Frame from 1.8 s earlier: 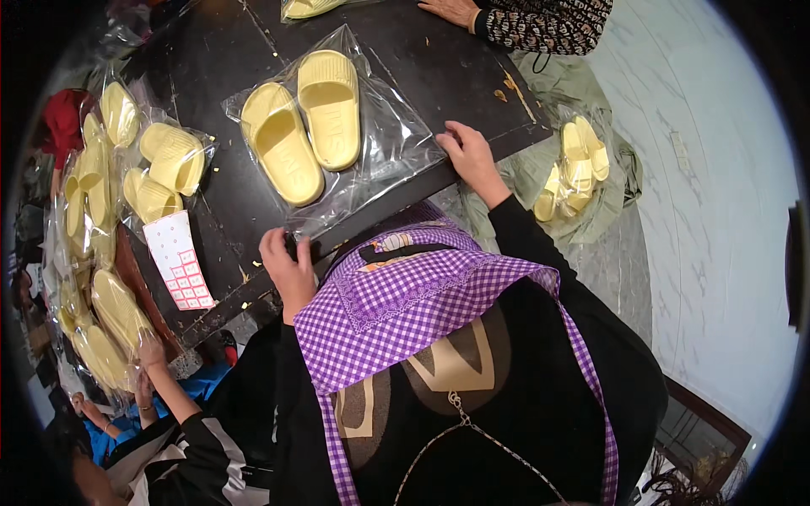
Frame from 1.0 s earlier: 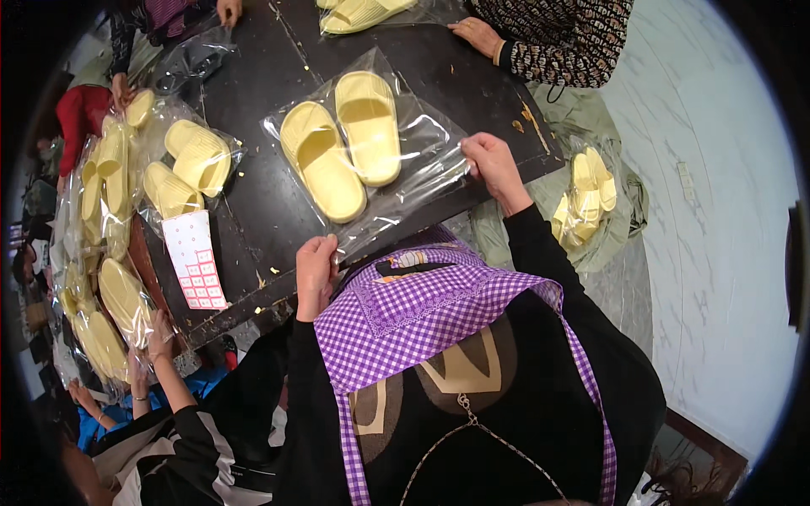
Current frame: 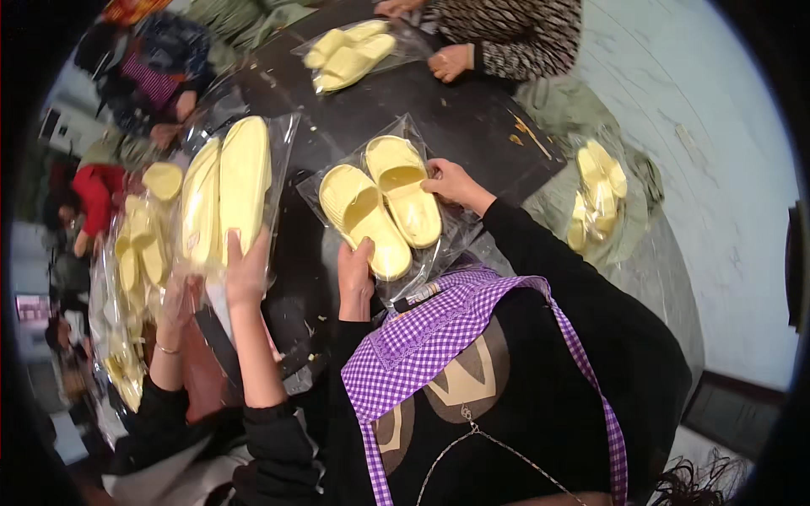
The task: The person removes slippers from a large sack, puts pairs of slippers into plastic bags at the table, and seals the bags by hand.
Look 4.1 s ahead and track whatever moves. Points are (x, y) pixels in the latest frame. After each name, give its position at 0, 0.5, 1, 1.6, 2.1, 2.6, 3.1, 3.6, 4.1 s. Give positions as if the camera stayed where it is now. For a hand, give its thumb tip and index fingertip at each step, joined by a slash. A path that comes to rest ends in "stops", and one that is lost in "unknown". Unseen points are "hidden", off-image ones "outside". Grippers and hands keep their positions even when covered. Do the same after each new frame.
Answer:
bagged pair of yellow slippers: (382, 206) (483, 216) (621, 243) (631, 207) (567, 178) (569, 176) hidden hidden hidden
large green woven sack: (595, 187) (595, 187) (595, 187) (585, 185) (615, 170) (613, 168) (602, 167) (595, 167) (608, 164)
left hand: (365, 239)/(365, 235) (442, 236)/(444, 231) (553, 240)/(543, 240) (540, 191)/(528, 186) (546, 146)/(546, 150) (544, 145)/(540, 147) (533, 130)/(531, 132) (533, 127)/(530, 133) (546, 125)/(544, 131)
right hand: (419, 185)/(423, 171) (502, 245)/(493, 234) (621, 271)/(615, 265) (638, 241)/(634, 231) (568, 188)/(565, 187) (588, 146)/(595, 138) (580, 150)/(582, 151) (614, 144)/(620, 141) (574, 169)/(570, 153)

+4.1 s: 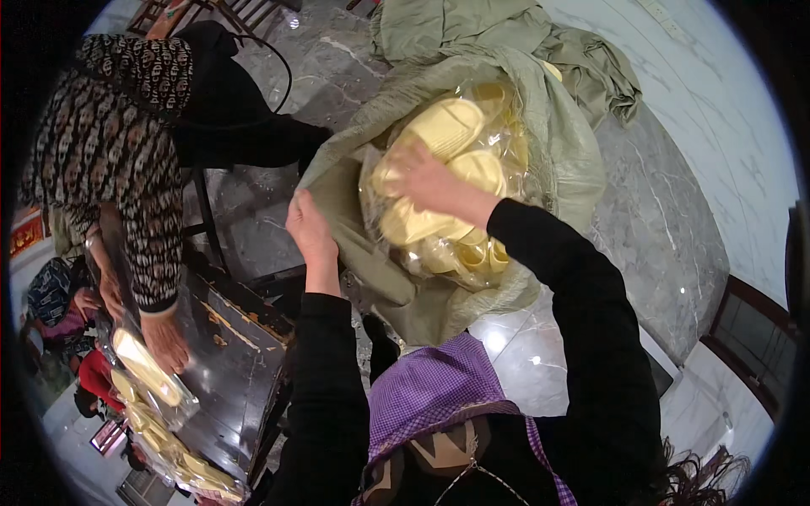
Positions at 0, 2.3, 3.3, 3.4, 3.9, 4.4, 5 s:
large green woven sack: (449, 202) outside stops
left hand: (301, 187)/(314, 186) (230, 448)/(226, 445) (223, 434)/(220, 433) (223, 435)/(220, 433) (227, 434)/(225, 431) (225, 435)/(223, 433) (227, 430)/(225, 426)
right hand: (415, 192)/(394, 173) (215, 359)/(222, 353) unknown

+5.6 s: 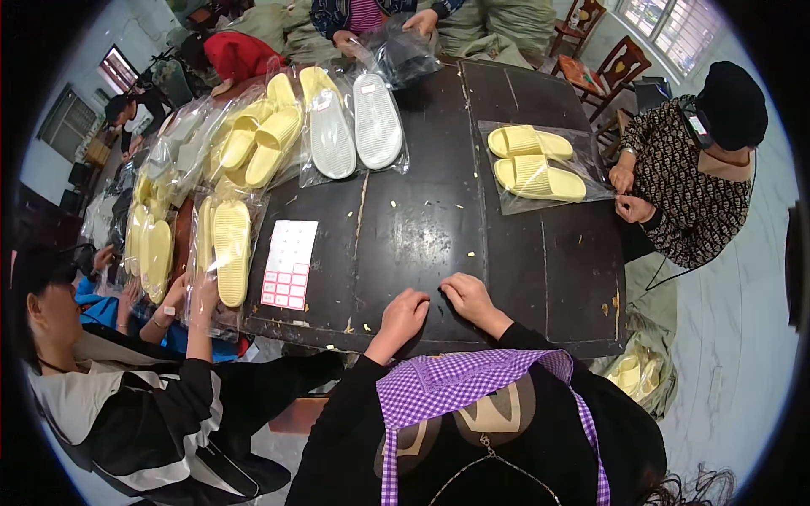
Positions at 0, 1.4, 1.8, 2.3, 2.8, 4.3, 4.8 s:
left hand: (425, 303)/(426, 299) (355, 350)/(344, 335) stops

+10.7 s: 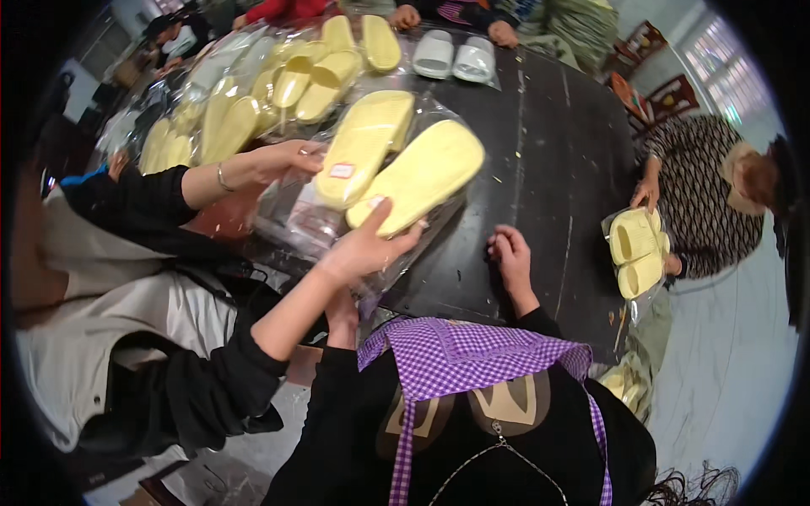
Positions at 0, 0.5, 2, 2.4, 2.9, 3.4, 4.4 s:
bagged pair of yellow slippers: (392, 162) (392, 162) (537, 52) (532, 175) (519, 179) (532, 186) (532, 186)
left hand: (345, 257)/(350, 247) (358, 238)/(370, 238) (543, 134)/(550, 124) (489, 259)/(493, 253) (495, 285)/(501, 280) (506, 288)/(513, 282) (314, 258)/(307, 250)
right hand: (499, 239)/(496, 233) (549, 224)/(550, 216) (643, 63)/(638, 51) (596, 227)/(591, 224) (598, 244)/(594, 244) (617, 250)/(612, 249) (463, 238)/(459, 228)

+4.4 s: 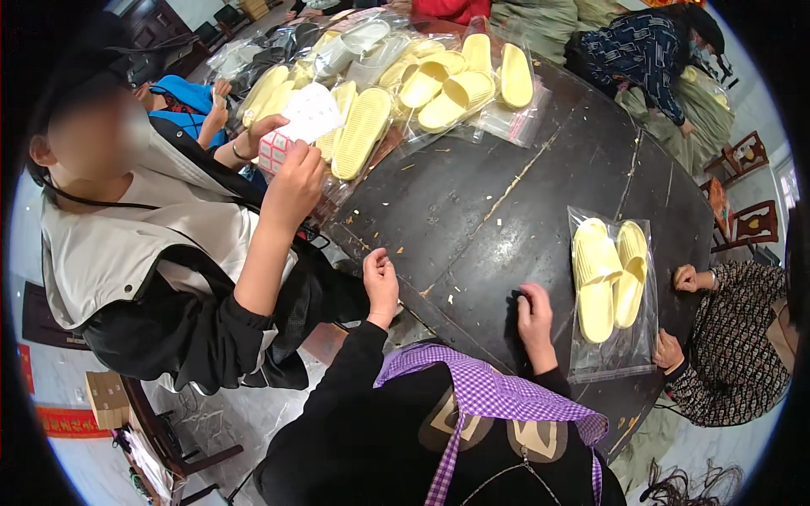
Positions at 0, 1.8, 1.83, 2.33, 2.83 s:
left hand: (388, 261)/(384, 251) (355, 287)/(352, 281) (353, 276)/(352, 270) (358, 262)/(356, 258) (391, 279)/(385, 269)
right hand: (530, 299)/(531, 289) (523, 293)/(521, 289) (519, 292)/(517, 289) (536, 305)/(544, 292) (548, 367)/(555, 359)

